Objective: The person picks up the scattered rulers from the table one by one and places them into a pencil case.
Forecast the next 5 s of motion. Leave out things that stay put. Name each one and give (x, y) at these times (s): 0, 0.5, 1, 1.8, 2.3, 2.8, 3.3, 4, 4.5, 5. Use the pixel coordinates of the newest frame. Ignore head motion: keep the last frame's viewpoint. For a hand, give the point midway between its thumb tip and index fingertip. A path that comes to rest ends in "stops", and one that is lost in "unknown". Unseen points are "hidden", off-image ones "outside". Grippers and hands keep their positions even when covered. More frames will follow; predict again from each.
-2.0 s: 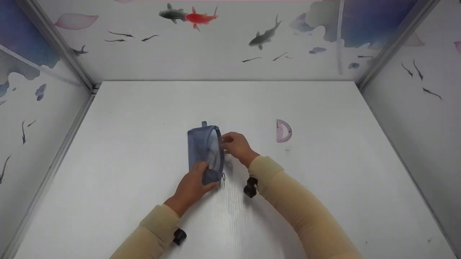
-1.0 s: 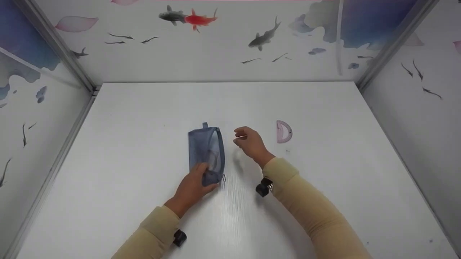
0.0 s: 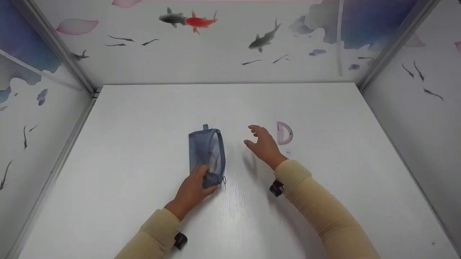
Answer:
right hand: (250, 135) (257, 135) (266, 134) (278, 133) (282, 134) (284, 133) (287, 132) stops

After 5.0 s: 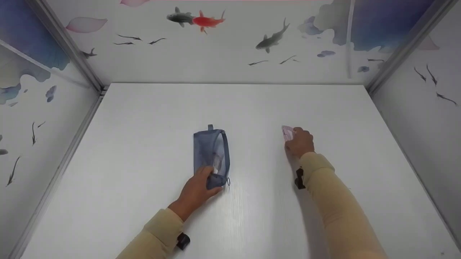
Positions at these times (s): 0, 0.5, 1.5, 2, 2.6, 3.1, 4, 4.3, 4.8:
pink transparent protractor: (288, 133) (288, 135) (287, 135) (286, 136) (288, 136) (285, 137) (279, 135) (276, 135) (270, 136)
right hand: (295, 137) (298, 137) (299, 139) (299, 139) (299, 139) (297, 140) (290, 138) (287, 138) (280, 139)

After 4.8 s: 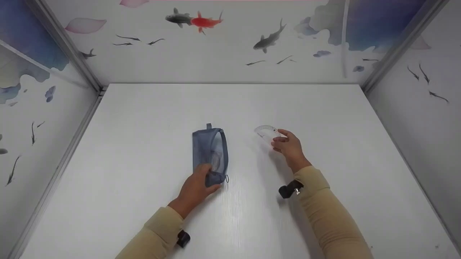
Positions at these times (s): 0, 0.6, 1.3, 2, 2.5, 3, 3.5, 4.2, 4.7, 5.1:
pink transparent protractor: (267, 134) (259, 135) (249, 138) (241, 140) (234, 140) (228, 142) (223, 143) (219, 144) stops
right hand: (278, 137) (270, 138) (260, 142) (253, 143) (246, 144) (238, 144) (232, 145) (227, 143) (225, 144) (222, 144)

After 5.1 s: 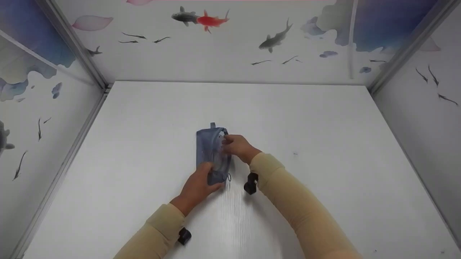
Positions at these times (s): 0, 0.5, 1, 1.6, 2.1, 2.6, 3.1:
left hand: (223, 177) (223, 176) (224, 176) (226, 175) (228, 176) (230, 176) (232, 177)
right hand: (226, 144) (228, 144) (231, 144) (236, 144) (244, 143) (252, 143) (262, 142)

